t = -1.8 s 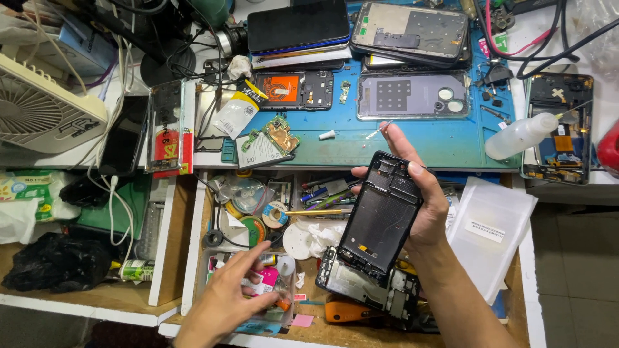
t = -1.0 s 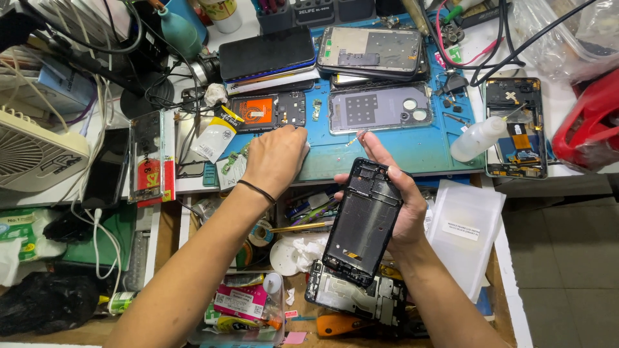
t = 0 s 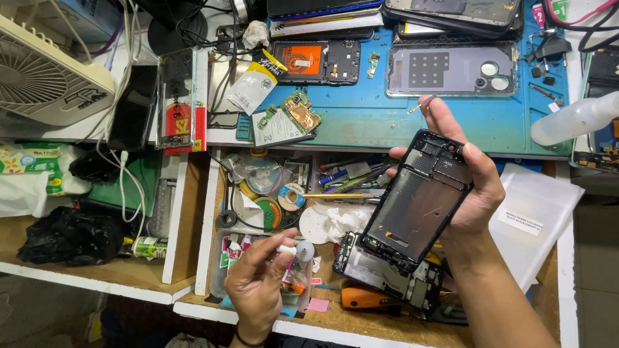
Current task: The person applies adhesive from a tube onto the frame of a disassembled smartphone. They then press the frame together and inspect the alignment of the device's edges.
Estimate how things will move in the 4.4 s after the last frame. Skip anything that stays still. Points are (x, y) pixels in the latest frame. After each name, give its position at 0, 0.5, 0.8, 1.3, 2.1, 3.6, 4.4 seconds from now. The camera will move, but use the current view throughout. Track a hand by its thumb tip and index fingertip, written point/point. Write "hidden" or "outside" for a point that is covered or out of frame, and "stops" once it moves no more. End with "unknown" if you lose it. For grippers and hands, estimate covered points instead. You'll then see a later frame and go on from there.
small white glue cap: (286, 250) (299, 247) stops
left hand: (288, 259)/(280, 240) (297, 253)/(294, 239) (296, 254)/(295, 240) (298, 252)/(296, 239) (300, 252)/(297, 240) (299, 254)/(295, 241) (299, 257)/(292, 243)

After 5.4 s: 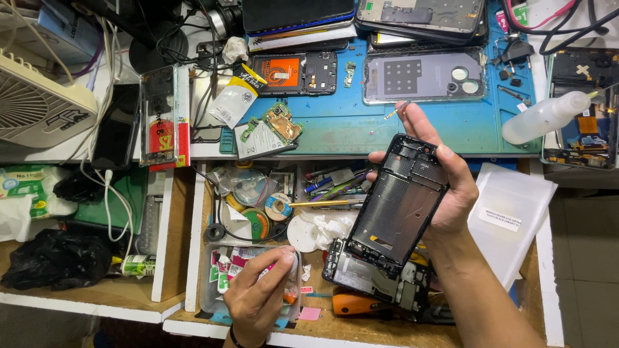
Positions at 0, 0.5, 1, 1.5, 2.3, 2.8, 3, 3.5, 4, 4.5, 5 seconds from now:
black smartphone frame: (398, 202) (399, 202) (401, 200) (401, 200) (401, 203) (403, 200) (403, 199) (406, 202) (406, 206) (400, 216) (402, 213)
thin gold flex cable: (394, 113) (396, 112) (396, 111) (397, 111) (400, 109) (401, 108) (402, 108) (406, 107) (403, 110) (369, 126) (352, 124)
left hand: (287, 270)/(288, 256) (296, 273)/(295, 266) (288, 268)/(287, 253) (297, 281)/(299, 268) (300, 284)/(309, 275) (303, 278)/(305, 266) (299, 287)/(315, 274) (311, 288)/(311, 272) (292, 307)/(282, 239) (372, 116)/(368, 122) (352, 131)/(352, 136)
right hand: (440, 152)/(406, 107) (442, 151)/(407, 106) (445, 149)/(409, 105) (443, 149)/(410, 105) (447, 148)/(411, 103) (447, 146)/(412, 102) (449, 145)/(413, 102) (455, 144)/(417, 101) (453, 150)/(408, 105) (422, 162)/(382, 119) (426, 155)/(394, 107)

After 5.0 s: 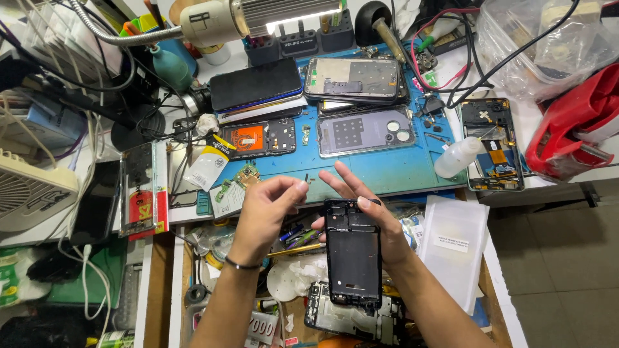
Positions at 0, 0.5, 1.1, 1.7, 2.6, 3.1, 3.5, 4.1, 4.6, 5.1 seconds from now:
black smartphone frame: (353, 252) (345, 238) (337, 240) (330, 238) stops
thin gold flex cable: (307, 180) (321, 222) (325, 223) (317, 216) (316, 220) stops
left hand: (307, 185)/(309, 190) (316, 223)/(319, 225) (320, 227)/(325, 232) (311, 222)/(317, 223) (310, 224)/(314, 229) stops
right hand: (362, 202)/(335, 165) (375, 176)/(343, 168) (369, 183)/(336, 176) (332, 220)/(317, 192) (323, 224)/(316, 203) (323, 224)/(315, 204) (323, 224)/(314, 204) (323, 225)/(314, 206) (325, 223)/(323, 221) (323, 220)/(324, 218)

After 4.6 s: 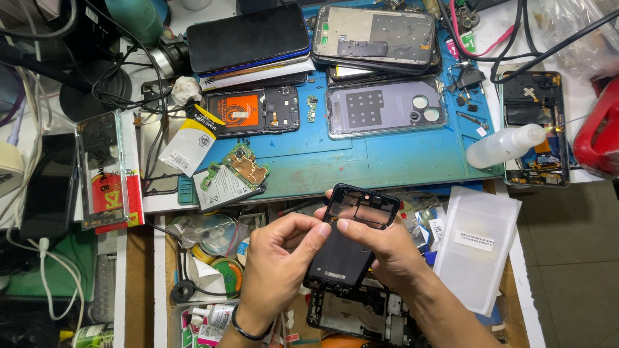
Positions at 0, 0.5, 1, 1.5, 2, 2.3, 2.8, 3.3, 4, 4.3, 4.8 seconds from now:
black smartphone frame: (351, 240) (351, 239) (352, 238) (349, 239) (347, 240) (342, 245) (340, 252) (343, 253) (341, 234) (326, 251) (325, 267)
thin gold flex cable: (333, 221) (332, 222) (330, 219) (329, 219) hidden hidden hidden hidden (331, 202) (317, 218) (326, 234)
left hand: (326, 228)/(328, 234) (329, 229)/(329, 237) (324, 228)/(325, 228) (323, 226)/(321, 227) (323, 226)/(318, 218) (321, 225)/(316, 219) (317, 232)/(314, 225) (317, 235)/(318, 212) (314, 233)/(311, 204) (301, 239)/(299, 201) (304, 254)/(308, 213)
right hand: (340, 223)/(337, 219) (339, 219)/(339, 216) (339, 219)/(340, 215) (337, 220)/(337, 214) (333, 222)/(332, 216) (331, 229)/(329, 215) (329, 238)/(327, 212) (332, 232)/(333, 199) (349, 210)/(344, 200) (367, 212)/(332, 194) (342, 236)/(334, 228)

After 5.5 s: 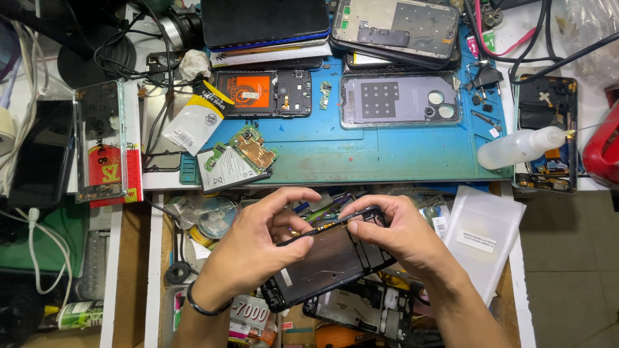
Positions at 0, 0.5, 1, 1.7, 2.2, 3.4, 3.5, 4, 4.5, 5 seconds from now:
right hand: (347, 225)/(344, 216) (348, 226)/(338, 220) (348, 225)/(338, 221) (366, 209)/(337, 222) (444, 167)/(424, 181) (404, 203)/(390, 155) (383, 203)/(370, 172) (478, 179)/(461, 116) (437, 170)/(416, 214) (434, 192)/(403, 160)

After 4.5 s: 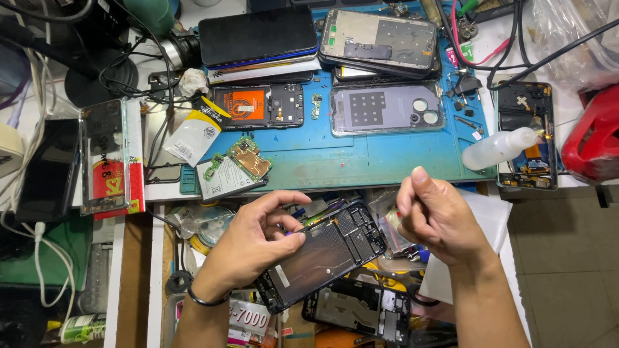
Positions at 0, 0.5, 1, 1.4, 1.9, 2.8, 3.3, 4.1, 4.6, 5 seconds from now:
black smartphone frame: (320, 257) (320, 254) (314, 247) (315, 245) (321, 252) (316, 245) (316, 237) (327, 248) (326, 250) (327, 255)
thin gold flex cable: (319, 220) (319, 218) (313, 210) (313, 207) (318, 216) (315, 208) (311, 202) (317, 215) (326, 217) (327, 222)
left hand: (303, 237)/(310, 206) (302, 237)/(309, 206) (297, 229)/(301, 199) (295, 228)/(300, 199) (305, 232)/(309, 205) (298, 227)/(301, 200) (296, 222)/(295, 192) (302, 234)/(305, 204) (308, 236)/(314, 205) (309, 238)/(316, 208)
right hand: (420, 171)/(403, 214) (415, 190)/(387, 163) (368, 214)/(334, 204) (393, 203)/(390, 221) (415, 209)/(385, 147) (374, 210)/(335, 200) (378, 203)/(337, 207) (419, 164)/(412, 171) (349, 223)/(336, 203) (347, 222)/(340, 215)

